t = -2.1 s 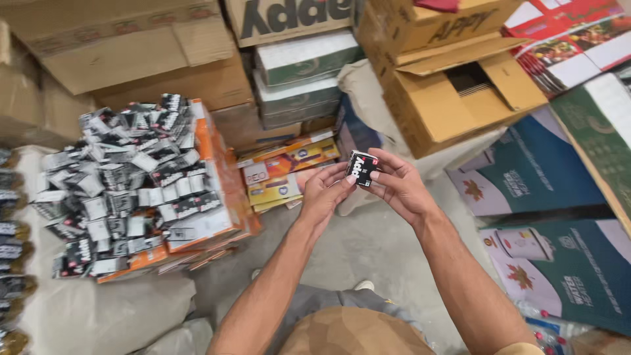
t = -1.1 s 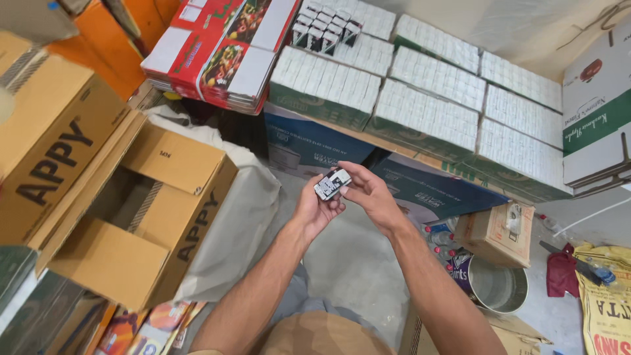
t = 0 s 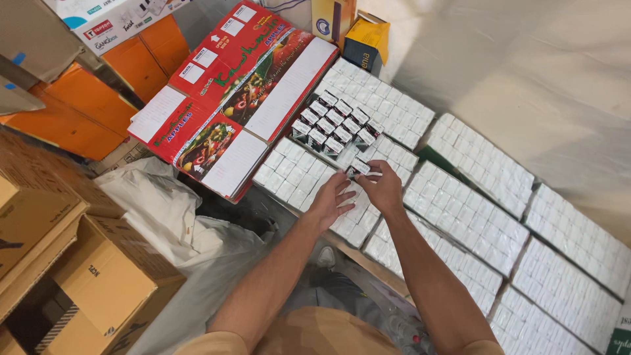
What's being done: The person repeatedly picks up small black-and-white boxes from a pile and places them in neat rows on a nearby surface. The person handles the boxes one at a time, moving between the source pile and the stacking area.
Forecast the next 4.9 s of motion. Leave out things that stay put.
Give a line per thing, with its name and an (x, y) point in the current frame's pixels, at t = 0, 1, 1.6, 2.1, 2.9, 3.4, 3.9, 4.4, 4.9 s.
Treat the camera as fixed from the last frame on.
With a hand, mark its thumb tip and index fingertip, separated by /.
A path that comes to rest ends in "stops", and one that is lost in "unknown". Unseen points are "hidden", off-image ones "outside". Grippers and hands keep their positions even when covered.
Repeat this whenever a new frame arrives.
small black-and-white Appy carton: (359, 169) (352, 146) stops
left hand: (343, 173)/(347, 176) (351, 157)/(351, 151) (234, 193)/(221, 168) outside outside outside outside outside outside
right hand: (357, 181)/(366, 168) (363, 159)/(360, 151) (283, 159)/(274, 140) (133, 335)/(112, 312) outside outside outside outside outside

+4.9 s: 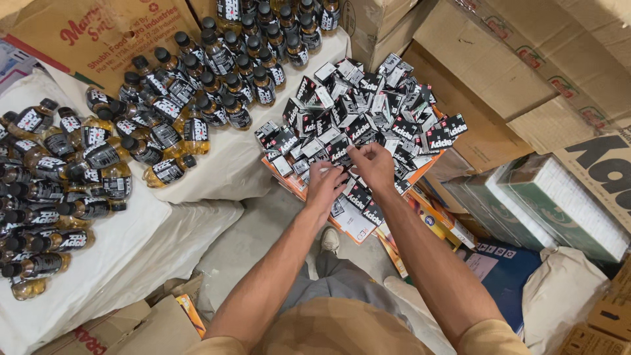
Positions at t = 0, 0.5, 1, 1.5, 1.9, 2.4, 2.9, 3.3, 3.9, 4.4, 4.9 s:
small black-and-white Appy carton: (341, 153) (361, 171) (390, 237) outside outside outside outside outside outside outside outside
left hand: (342, 169)/(332, 159) (352, 171)/(344, 164) (383, 232)/(368, 211) (428, 345)/(437, 339) outside outside outside outside outside outside outside
right hand: (347, 147)/(356, 156) (363, 184)/(368, 162) (384, 248)/(402, 225) outside outside outside outside outside outside outside outside

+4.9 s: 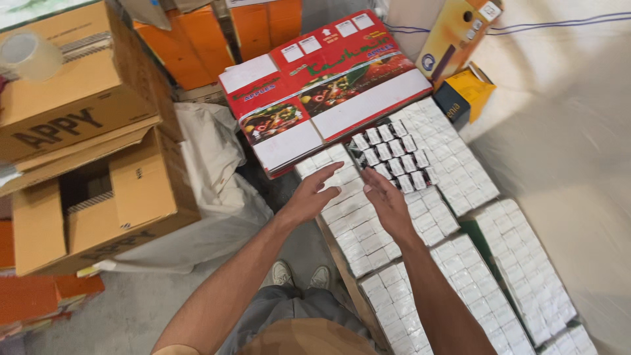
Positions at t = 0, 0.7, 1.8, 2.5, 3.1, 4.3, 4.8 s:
left hand: (339, 192)/(342, 164) (93, 320)/(70, 278) outside outside outside outside outside
right hand: (366, 189)/(365, 172) (133, 274)/(123, 244) outside outside outside outside outside

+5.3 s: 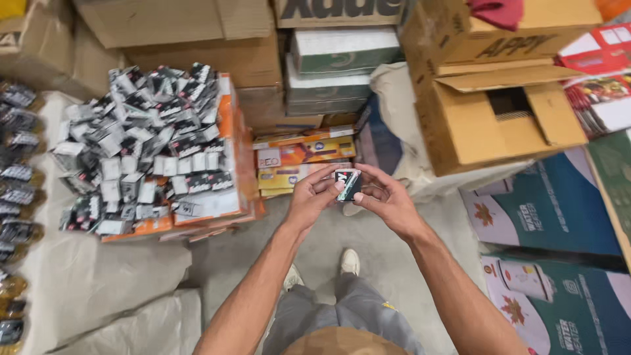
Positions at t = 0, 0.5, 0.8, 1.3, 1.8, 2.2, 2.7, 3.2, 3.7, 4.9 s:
small black-and-white Appy carton: (347, 184) (582, 235) outside outside outside outside outside outside outside hidden
left hand: (345, 184)/(339, 165) (613, 236)/(599, 212) outside outside outside outside outside outside outside (402, 312)/(386, 290)
right hand: (355, 200)/(358, 165) (612, 254)/(622, 225) outside outside outside outside outside outside outside (424, 240)/(411, 229)

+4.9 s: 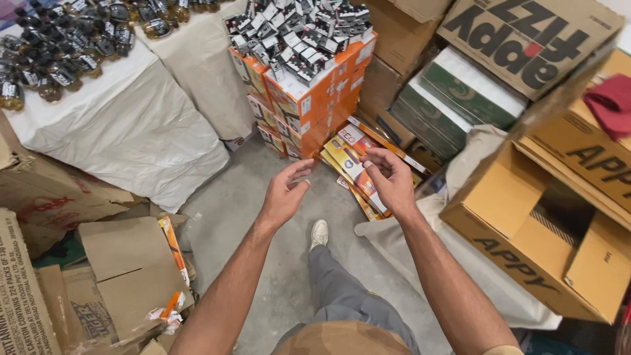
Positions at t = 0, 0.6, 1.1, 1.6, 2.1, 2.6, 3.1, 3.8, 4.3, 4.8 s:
small black-and-white Appy carton: hidden hidden (313, 42) (313, 42) (306, 28) (307, 15) (313, 54) (410, 198) outside outside
left hand: (305, 185)/(312, 161) (268, 79)/(270, 60) (284, 43)/(290, 31) (296, 27)/(297, 28) (297, 19)/(295, 25) outside (298, 38)/(305, 41) (406, 172)/(415, 184) outside outside
right hand: (367, 165)/(367, 149) (313, 50)/(311, 38) (312, 20)/(316, 12) (311, 28)/(310, 18) (303, 23)/(308, 19) (304, 1)/outside (299, 44)/(319, 39) (400, 202)/(428, 189) outside outside

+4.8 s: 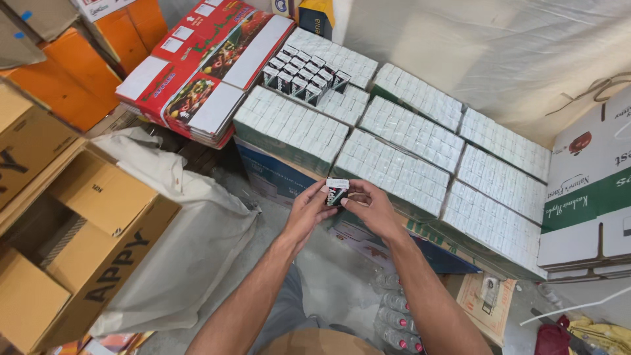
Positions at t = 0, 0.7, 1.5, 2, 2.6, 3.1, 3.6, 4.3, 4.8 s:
small black-and-white Appy carton: (336, 192) (341, 134) (334, 92) (333, 91) (333, 91) hidden hidden hidden hidden
left hand: (326, 190)/(328, 180) (325, 114)/(327, 121) (334, 74)/(329, 83) (325, 73)/(321, 65) (218, 146)/(203, 131) outside outside outside outside
right hand: (342, 203)/(347, 183) (344, 132)/(349, 122) (339, 92)/(341, 88) (340, 66)/(338, 62) (240, 119)/(228, 107) outside outside outside outside

